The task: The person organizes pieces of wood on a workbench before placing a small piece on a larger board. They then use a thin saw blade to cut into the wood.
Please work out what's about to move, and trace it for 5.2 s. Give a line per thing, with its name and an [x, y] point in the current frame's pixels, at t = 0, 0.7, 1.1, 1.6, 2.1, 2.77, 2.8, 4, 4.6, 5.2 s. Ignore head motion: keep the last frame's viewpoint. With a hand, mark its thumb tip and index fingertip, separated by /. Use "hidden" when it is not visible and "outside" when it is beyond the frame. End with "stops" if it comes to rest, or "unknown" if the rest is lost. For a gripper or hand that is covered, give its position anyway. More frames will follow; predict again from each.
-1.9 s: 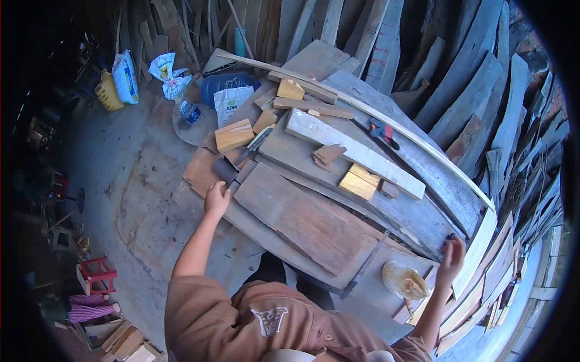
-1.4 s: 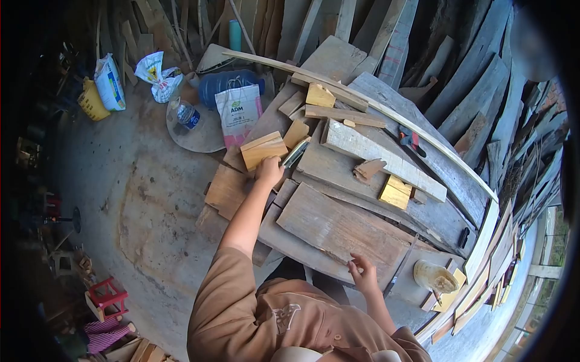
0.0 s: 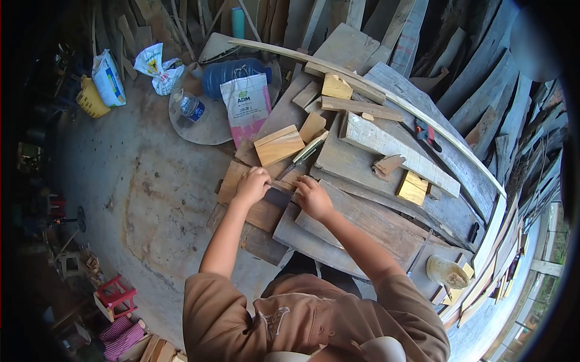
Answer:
dark folded sandpaper: [278, 195] [263, 203] stops
flat brown wooden slat: [362, 108] [362, 108] [362, 108] [362, 108] [369, 111] [437, 137] [435, 142] [392, 209] [396, 212] [398, 210]
left hand: [268, 185]/[268, 181] [272, 166]/[269, 130] [276, 164]/[265, 130] [273, 165]/[259, 135] [272, 167]/[259, 135] [272, 166]/[258, 134] [272, 166]/[258, 134] [381, 226]/[375, 226] [326, 175]/[324, 173] [300, 170]/[291, 167]
right hand: [299, 196]/[295, 183] [345, 168]/[347, 151] [342, 174]/[345, 160] [348, 115]/[349, 103] [327, 103]/[330, 99] [480, 136]/[477, 133] [485, 144]/[481, 140] [421, 219]/[399, 206] [387, 237]/[400, 228] [384, 235]/[401, 228]

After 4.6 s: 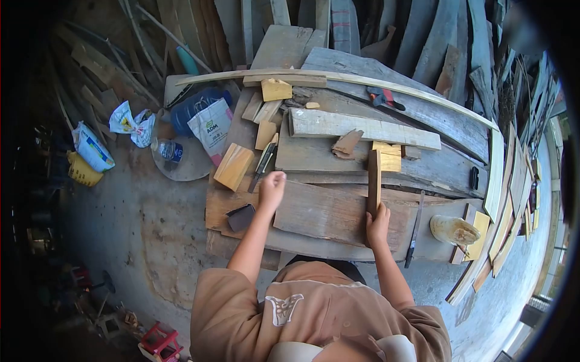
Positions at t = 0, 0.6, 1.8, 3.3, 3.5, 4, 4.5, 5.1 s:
flat brown wooden slat: [374, 186] [377, 184] [379, 185] [396, 181] stops
thick wood piece with pointed end: [267, 110] [267, 110] [267, 110] [267, 110] [269, 106] [253, 106] [250, 126] [317, 161]
small angled yellow wood block: [276, 90] [276, 90] [276, 90] [276, 90] [276, 90] [276, 101] [269, 112] [269, 112]
yellow-green utility knife: [266, 158] [268, 161] [257, 174] stops
left hand: [285, 175]/[283, 174] [266, 178]/[257, 178] [243, 177]/[222, 153] [272, 118]/[257, 109] [268, 117]/[254, 106] [241, 125]/[233, 115] [232, 160]/[229, 152] [286, 190]/[287, 176]
right hand: [370, 214]/[381, 201] [367, 213]/[382, 201] [372, 212]/[387, 202] [402, 213]/[409, 203] [407, 215]/[414, 206] [405, 212]/[411, 203] [402, 210]/[406, 201] [392, 220]/[397, 212]

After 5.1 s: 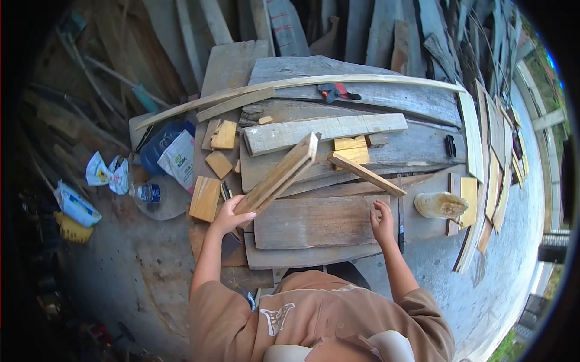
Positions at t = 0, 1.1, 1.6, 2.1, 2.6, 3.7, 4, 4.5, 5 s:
thick wood piece with pointed end: [277, 177] [315, 218] [315, 221] [310, 221] [261, 165] [264, 162] [266, 161] [348, 218] [348, 225]
thin saw blade with black grip: [401, 213] [401, 213] [401, 213] [401, 213] [401, 213] [400, 209] [399, 208] [401, 212] [405, 262]
left hand: [253, 214]/[253, 199] [342, 301]/[326, 297] [349, 314]/[342, 317] [335, 322]/[331, 327] [284, 305]/[279, 306] [279, 176]/[281, 152] [281, 172]/[279, 153] [366, 237]/[369, 210] [379, 190]/[380, 175]
right hand: [372, 213]/[375, 204] [348, 231]/[344, 215] [347, 233]/[345, 216] [342, 229]/[337, 213] [284, 177]/[282, 158] [399, 242]/[410, 239] [396, 242]/[406, 239] [404, 242]/[408, 240] [408, 266]/[413, 263]

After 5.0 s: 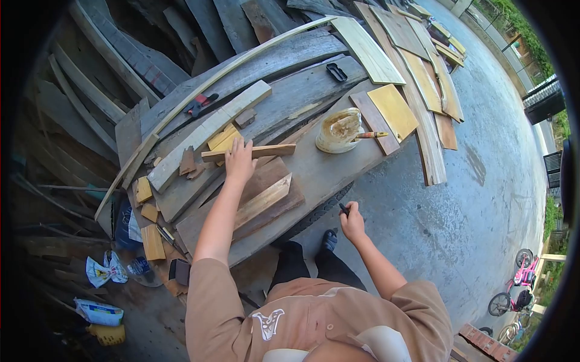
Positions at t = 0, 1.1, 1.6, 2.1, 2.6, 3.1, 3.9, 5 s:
flat brown wooden slat: [251, 152] [209, 153] [206, 160] stops
thick wood piece with pointed end: [261, 203] [261, 203] [255, 205] [262, 190] stops
thin saw blade with black grip: [343, 209] [290, 159] [296, 156] [290, 142] [298, 162] [298, 162] [288, 147] [306, 163]
left hand: [257, 159]/[249, 145] [205, 168]/[197, 159] [280, 202]/[271, 184] [292, 179]/[278, 164] stops
right hand: [343, 212]/[348, 206] [303, 199]/[300, 203] [313, 198]/[308, 203] [313, 172]/[315, 169] [305, 168]/[307, 166] [312, 180]/[313, 176] [313, 175]/[314, 173] [331, 190]/[332, 188]

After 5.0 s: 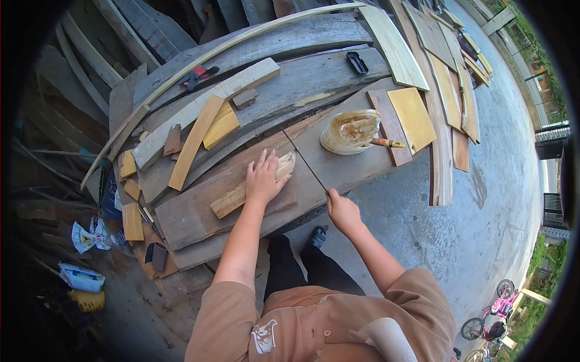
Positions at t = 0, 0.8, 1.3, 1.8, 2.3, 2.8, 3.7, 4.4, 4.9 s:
thin saw blade with black grip: [305, 161] [295, 148] [325, 194] [308, 148] [275, 124] [312, 171] [281, 123] [320, 170] [271, 134]
right hand: [329, 198]/[331, 195] [320, 181]/[322, 180] [349, 224]/[352, 221] [334, 191]/[335, 186] [302, 160]/[304, 160] [334, 208]/[337, 205] [304, 160]/[308, 160] [342, 209]/[344, 205] [296, 163]/[300, 164]

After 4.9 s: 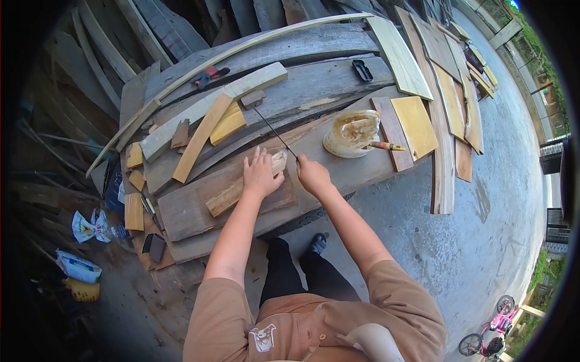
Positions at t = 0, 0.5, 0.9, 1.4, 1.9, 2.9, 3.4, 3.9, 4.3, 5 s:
thin saw blade with black grip: [275, 133] [300, 162] [275, 132] [280, 125] [306, 168] [292, 144] [313, 178] [286, 139] [299, 155] [308, 168]
right hand: [298, 162]/[302, 163] [323, 198]/[326, 197] [299, 161]/[303, 161] [298, 164]/[301, 162] [327, 202]/[329, 199] [313, 179]/[316, 178] [335, 217]/[338, 212] [309, 174]/[312, 174] [322, 192]/[325, 190] [329, 207]/[332, 205]

